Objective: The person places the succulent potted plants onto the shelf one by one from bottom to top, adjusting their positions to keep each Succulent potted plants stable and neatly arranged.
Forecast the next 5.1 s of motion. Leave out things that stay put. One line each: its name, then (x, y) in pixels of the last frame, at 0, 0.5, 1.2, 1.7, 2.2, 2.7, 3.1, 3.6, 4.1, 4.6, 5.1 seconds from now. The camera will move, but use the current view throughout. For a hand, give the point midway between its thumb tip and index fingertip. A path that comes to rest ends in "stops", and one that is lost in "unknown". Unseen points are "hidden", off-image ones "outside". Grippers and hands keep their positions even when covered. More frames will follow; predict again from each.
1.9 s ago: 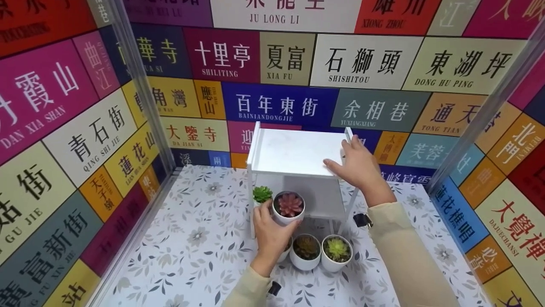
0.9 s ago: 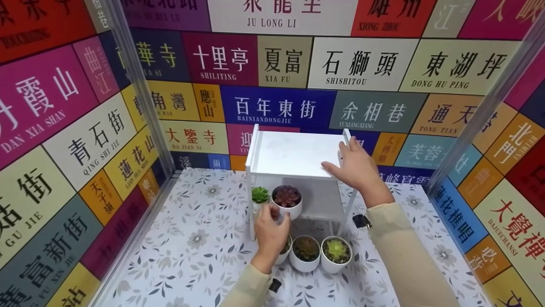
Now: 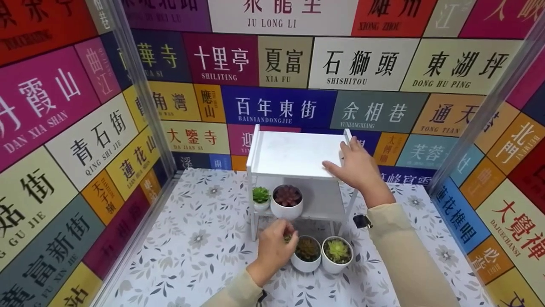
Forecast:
green succulent in large white pot: (287, 238) (287, 238) (287, 238) (287, 238) (287, 238) (277, 244) stops
left hand: (298, 228) (288, 250) (279, 267) (276, 253) (277, 243) (276, 240) (277, 238) (279, 238) (280, 237) (280, 239) (281, 242)

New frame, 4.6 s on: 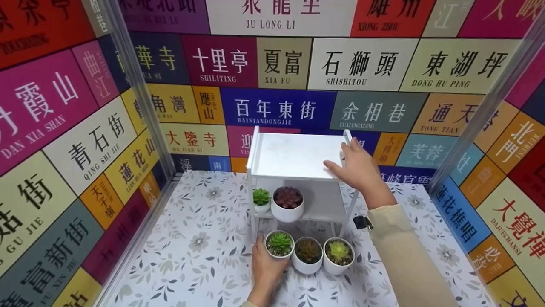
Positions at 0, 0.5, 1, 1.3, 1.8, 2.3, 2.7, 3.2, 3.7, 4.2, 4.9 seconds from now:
green succulent in large white pot: (279, 246) (279, 246) (278, 246) (279, 246) (278, 246) (278, 244) (279, 244) (284, 244) (289, 244) (298, 246) (307, 242)
left hand: (281, 241) (282, 244) (282, 243) (283, 243) (282, 242) (281, 243) (284, 242) (288, 241) (293, 242) (302, 243) (312, 239)

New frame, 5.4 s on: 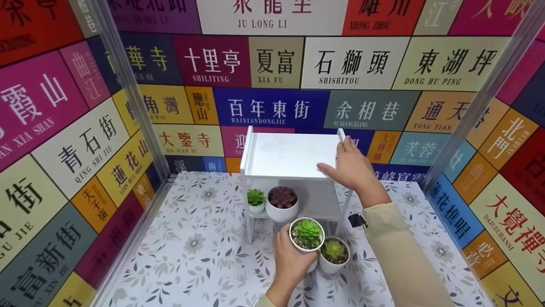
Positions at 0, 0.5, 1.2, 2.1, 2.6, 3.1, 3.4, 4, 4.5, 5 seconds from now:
green succulent in large white pot: (307, 235) (312, 230) (317, 219) (318, 214) (319, 212) (318, 210) (318, 209) (318, 206) (317, 203) (319, 201)
left hand: (311, 232) (315, 227) (319, 216) (320, 211) (320, 210) (319, 210) (318, 210) (316, 208) (317, 210) (322, 218)

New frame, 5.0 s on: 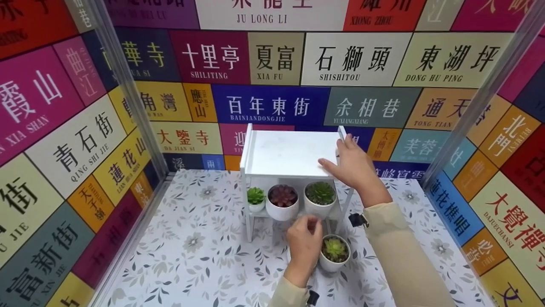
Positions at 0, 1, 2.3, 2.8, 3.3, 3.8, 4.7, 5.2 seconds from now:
left hand: (323, 217) (341, 270) (305, 256) (303, 255) (303, 248) (304, 244) (308, 247) (308, 248)

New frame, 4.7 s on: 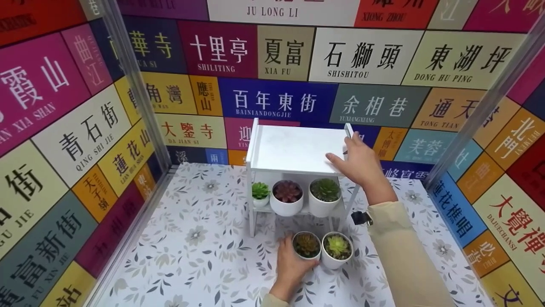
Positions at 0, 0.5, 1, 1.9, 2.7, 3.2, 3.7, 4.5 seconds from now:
orange succulent in white pot: (306, 246) (305, 246) (304, 246) (303, 244) (292, 233) (285, 222) (283, 208) (279, 194)
left hand: (310, 243) (310, 245) (308, 244) (308, 242) (297, 230) (291, 219) (289, 205) (284, 192)

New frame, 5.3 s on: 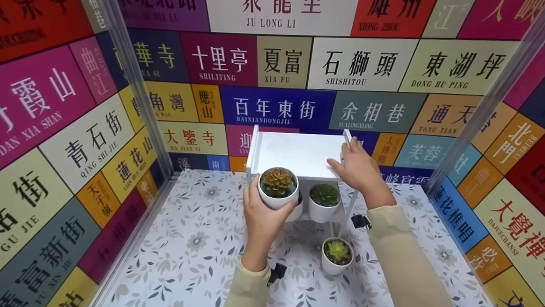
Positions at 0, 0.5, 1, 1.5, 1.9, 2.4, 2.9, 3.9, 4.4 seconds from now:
orange succulent in white pot: (278, 187) (274, 179) (275, 171) (273, 167) (273, 165) (268, 164) (272, 158) (271, 155) (272, 151)
left hand: (282, 183) (279, 175) (279, 167) (277, 163) (276, 162) (269, 159) (266, 159) (271, 161) (271, 165)

